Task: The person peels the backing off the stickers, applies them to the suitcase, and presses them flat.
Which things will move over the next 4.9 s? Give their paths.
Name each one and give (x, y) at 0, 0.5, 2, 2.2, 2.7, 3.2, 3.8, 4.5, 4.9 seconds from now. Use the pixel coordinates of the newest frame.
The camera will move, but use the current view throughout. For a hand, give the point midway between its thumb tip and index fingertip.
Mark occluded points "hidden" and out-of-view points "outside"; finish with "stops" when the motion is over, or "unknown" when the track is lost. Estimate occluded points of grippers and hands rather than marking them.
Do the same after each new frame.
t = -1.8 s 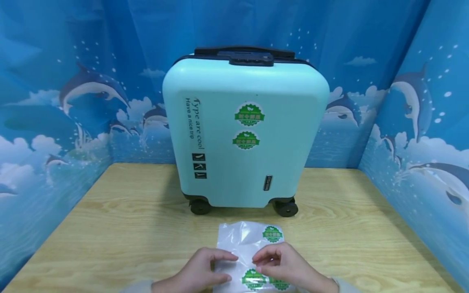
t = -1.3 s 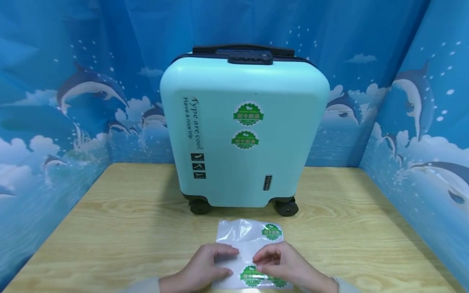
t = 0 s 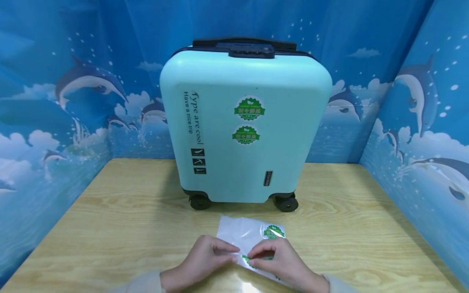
round green sticker: (251, 262) (250, 259) (249, 251) (249, 251) (250, 251) (252, 250) (252, 252) (254, 250) (255, 247)
right hand: (247, 262) (245, 259) (246, 251) (246, 251) (249, 252) (254, 250) (254, 250) (255, 246) (257, 243)

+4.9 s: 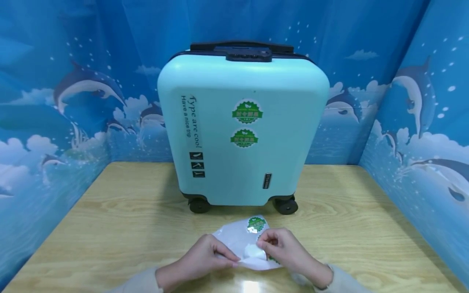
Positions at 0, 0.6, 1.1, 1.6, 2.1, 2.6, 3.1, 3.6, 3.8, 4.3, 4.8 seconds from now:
white sticker backing sheet: (244, 243) (243, 244) (248, 258) (244, 261) stops
round green sticker: (254, 251) (257, 244) (261, 236) (257, 229) (254, 216) (252, 204) (251, 193) (251, 188) stops
left hand: (237, 265) (235, 264) (231, 269) (231, 265) (234, 237) (239, 213) (243, 195) (243, 185) (244, 182) stops
right hand: (257, 247) (261, 237) (266, 228) (264, 222) (262, 209) (261, 199) (260, 189) (258, 188) (256, 190) (251, 191) (250, 192)

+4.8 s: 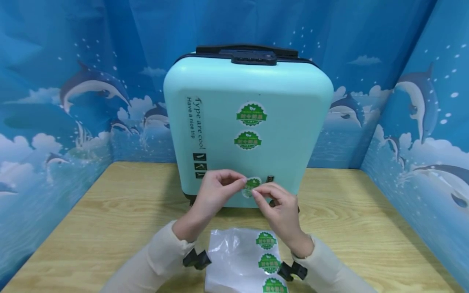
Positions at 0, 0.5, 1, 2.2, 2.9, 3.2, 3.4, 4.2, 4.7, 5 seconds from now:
round green sticker: (252, 187) (248, 181) (247, 172) (246, 164) stops
left hand: (247, 181) (240, 173) (237, 167) (235, 165) stops
right hand: (252, 194) (262, 186) (258, 176) (256, 165) (255, 166) stops

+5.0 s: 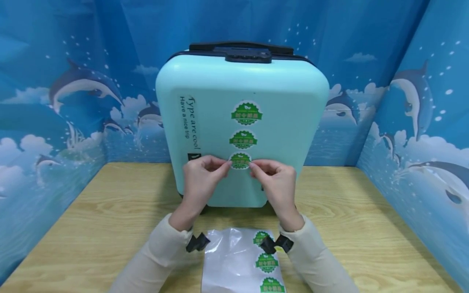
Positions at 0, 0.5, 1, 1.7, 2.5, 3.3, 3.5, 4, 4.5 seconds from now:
left hand: (229, 163) (228, 165) (232, 162) (241, 160) (247, 158) (250, 158) (251, 158) (251, 161) (242, 168)

